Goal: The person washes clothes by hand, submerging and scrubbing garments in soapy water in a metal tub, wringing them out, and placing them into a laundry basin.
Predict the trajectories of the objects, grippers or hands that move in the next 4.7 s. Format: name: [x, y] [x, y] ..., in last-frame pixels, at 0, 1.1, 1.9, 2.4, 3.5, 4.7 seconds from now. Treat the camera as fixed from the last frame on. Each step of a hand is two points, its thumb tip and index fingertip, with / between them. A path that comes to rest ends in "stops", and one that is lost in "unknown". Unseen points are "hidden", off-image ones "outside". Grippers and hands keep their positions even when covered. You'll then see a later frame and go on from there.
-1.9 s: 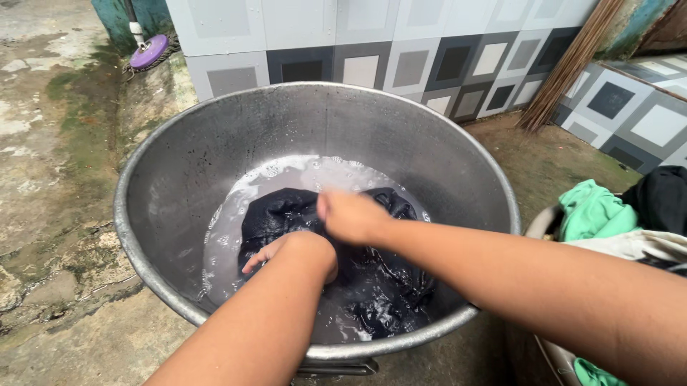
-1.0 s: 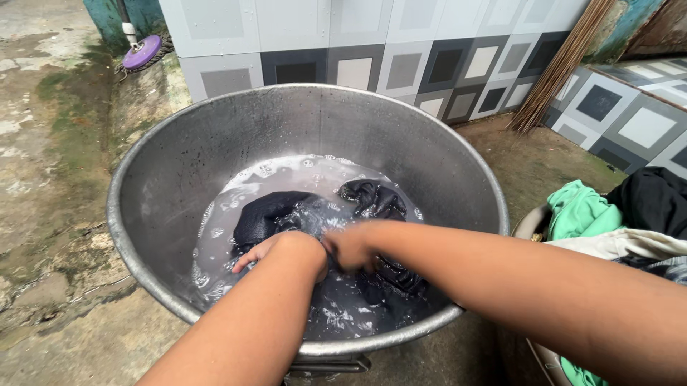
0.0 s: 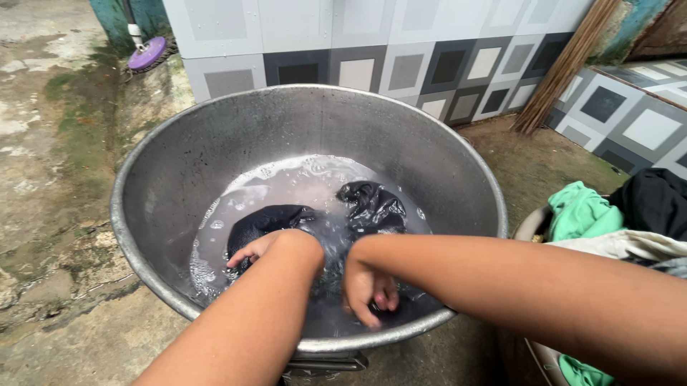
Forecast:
plain dark garment: [335, 236] [366, 206] [407, 179] [517, 197] [553, 166] [508, 278]
left hand: [302, 283]/[279, 282] [355, 275]/[324, 233] [368, 82]/[376, 96] [603, 275]/[482, 137] [615, 19]/outside [619, 71]/[575, 43]
right hand: [377, 325]/[362, 317] [405, 64]/[401, 70] [385, 286]/[393, 195] [634, 1]/[603, 35] [511, 314]/[450, 240] [599, 237]/[485, 226]

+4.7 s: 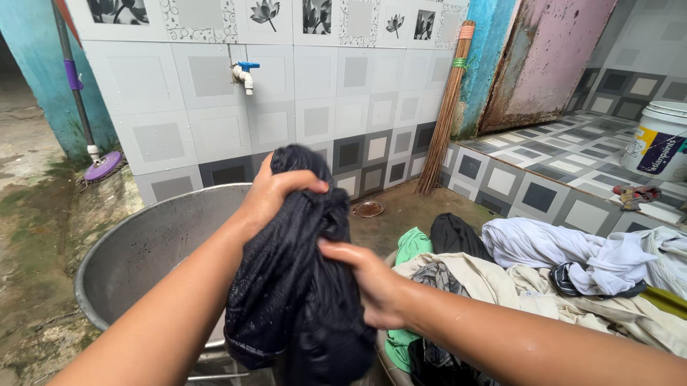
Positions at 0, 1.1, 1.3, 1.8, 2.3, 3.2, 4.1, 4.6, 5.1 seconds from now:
plain dark garment: [298, 273] [312, 257] [278, 298] [279, 337] [307, 231] [316, 227] [338, 264] [483, 240] [465, 234]
left hand: [314, 183]/[314, 168] [285, 180]/[284, 174] [295, 206]/[305, 209] [327, 296]/[308, 281] [287, 119]/[296, 126] [270, 142]/[279, 144] [305, 176]/[329, 185] [475, 235]/[446, 209] [363, 327]/[356, 278]
right hand: [323, 247]/[297, 253] [364, 226]/[354, 206] [331, 301]/[308, 277] outside [397, 237]/[364, 247] [377, 191]/[368, 155] [381, 247]/[350, 213] [504, 284]/[484, 237] [489, 293]/[434, 259]

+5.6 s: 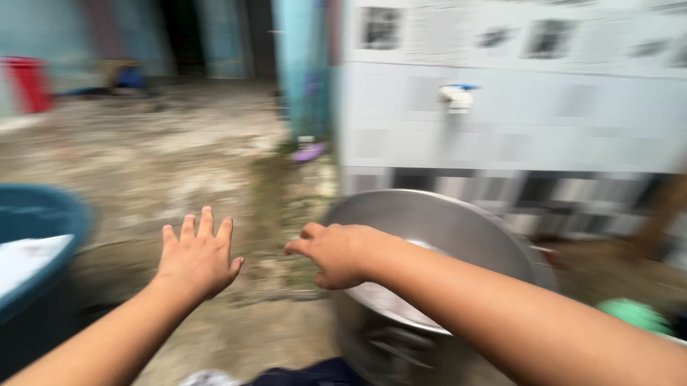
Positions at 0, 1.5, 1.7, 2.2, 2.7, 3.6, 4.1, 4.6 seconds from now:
teal plastic basin: [32, 268] outside outside [64, 320] [78, 335] [61, 319] [37, 318] [37, 318]
navy garment with white motifs: [306, 375] [306, 375] [306, 375] [306, 375] [306, 375] [352, 315] [339, 215] [335, 369]
left hand: [239, 260]/[223, 218] outside/[89, 344] outside/[87, 379] outside outside/[171, 369] outside [309, 339]/[287, 277] [280, 341]/[287, 322]
right hand: [321, 284]/[288, 252] [124, 348]/[92, 332] [133, 381]/[103, 363] outside outside [358, 238]/[354, 237] [399, 57]/[396, 53] [364, 272]/[359, 222]

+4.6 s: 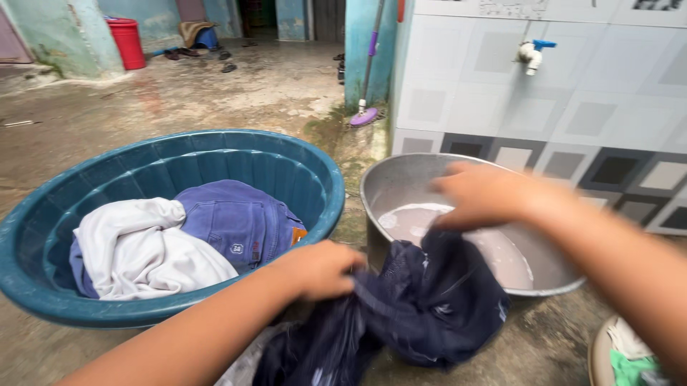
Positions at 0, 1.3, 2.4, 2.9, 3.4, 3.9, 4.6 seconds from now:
teal plastic basin: [172, 231] [178, 241] [263, 204] stops
navy garment with white motifs: [397, 306] [494, 324] [494, 324] [494, 324] [494, 324] [494, 324] [472, 286]
light grey garment: [245, 362] [315, 337] [428, 303] [427, 251] [533, 199] [574, 160] [503, 261]
left hand: [347, 280]/[352, 266] [179, 303]/[208, 267] [396, 380]/[384, 319] [402, 158]/[400, 171] outside [568, 12]/outside [465, 282]/[456, 275]
right hand: [429, 229]/[426, 184] [392, 281]/[361, 260] [435, 245]/[431, 252] [508, 263]/[510, 228] [594, 115]/[570, 94] outside [511, 296]/[503, 281]

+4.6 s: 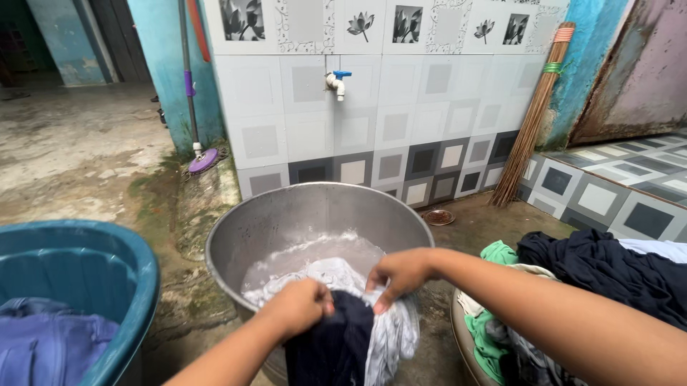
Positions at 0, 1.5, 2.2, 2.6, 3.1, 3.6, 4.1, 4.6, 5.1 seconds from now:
metal wash tub: [320, 268] [320, 268] [320, 268] [320, 268] [320, 268] [320, 268] [320, 268] [329, 301] [335, 297]
navy garment with white motifs: [327, 343] [207, 334] [227, 354] [232, 347] [249, 361] [244, 379] [252, 382] [208, 324] [208, 324]
light grey garment: [354, 295] [346, 310] stops
left hand: [337, 318]/[329, 312] [160, 250]/[151, 251] [259, 301]/[242, 266] [239, 285]/[229, 272] [244, 350]/[223, 347] [238, 284]/[240, 282] [240, 282]/[236, 277] [200, 347]/[201, 345] [270, 304]/[277, 301]
right hand: [378, 318]/[373, 299] [420, 300]/[402, 295] [404, 305]/[391, 306] [402, 310]/[392, 310] [404, 307]/[381, 303] [398, 308]/[376, 306] [395, 306]/[378, 306] [394, 311]/[375, 308] [397, 356]/[384, 346]

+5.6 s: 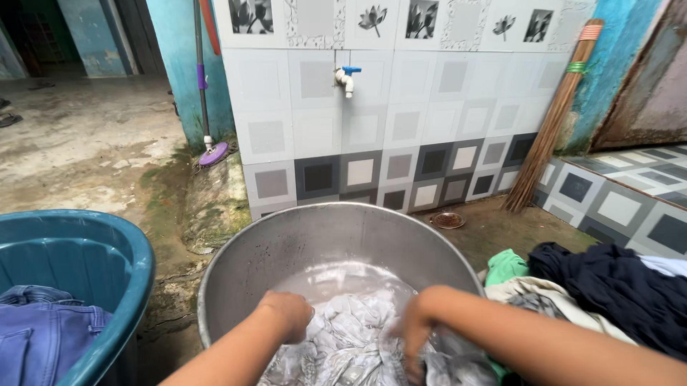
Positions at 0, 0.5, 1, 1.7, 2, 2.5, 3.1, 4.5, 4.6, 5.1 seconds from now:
light grey garment: [354, 343] [342, 301] [333, 307] [350, 281] [349, 281] [344, 288] [363, 287] [338, 301] [339, 306] [343, 270]
left hand: [292, 329]/[300, 326] [323, 333]/[323, 317] [335, 326]/[335, 299] [329, 315]/[326, 288] [327, 313]/[327, 297] [323, 350]/[332, 303] [340, 323]/[341, 291] [322, 367]/[320, 360] [315, 354]/[311, 350] [320, 223]/[318, 228]
right hand: [401, 339]/[399, 343] [378, 293]/[360, 268] [382, 363]/[371, 351] [366, 237]/[375, 242] [359, 241]/[368, 252] [359, 357]/[362, 352] [385, 200]/[388, 214] outside/[359, 378] [346, 373]/[343, 354] [373, 221]/[385, 225]

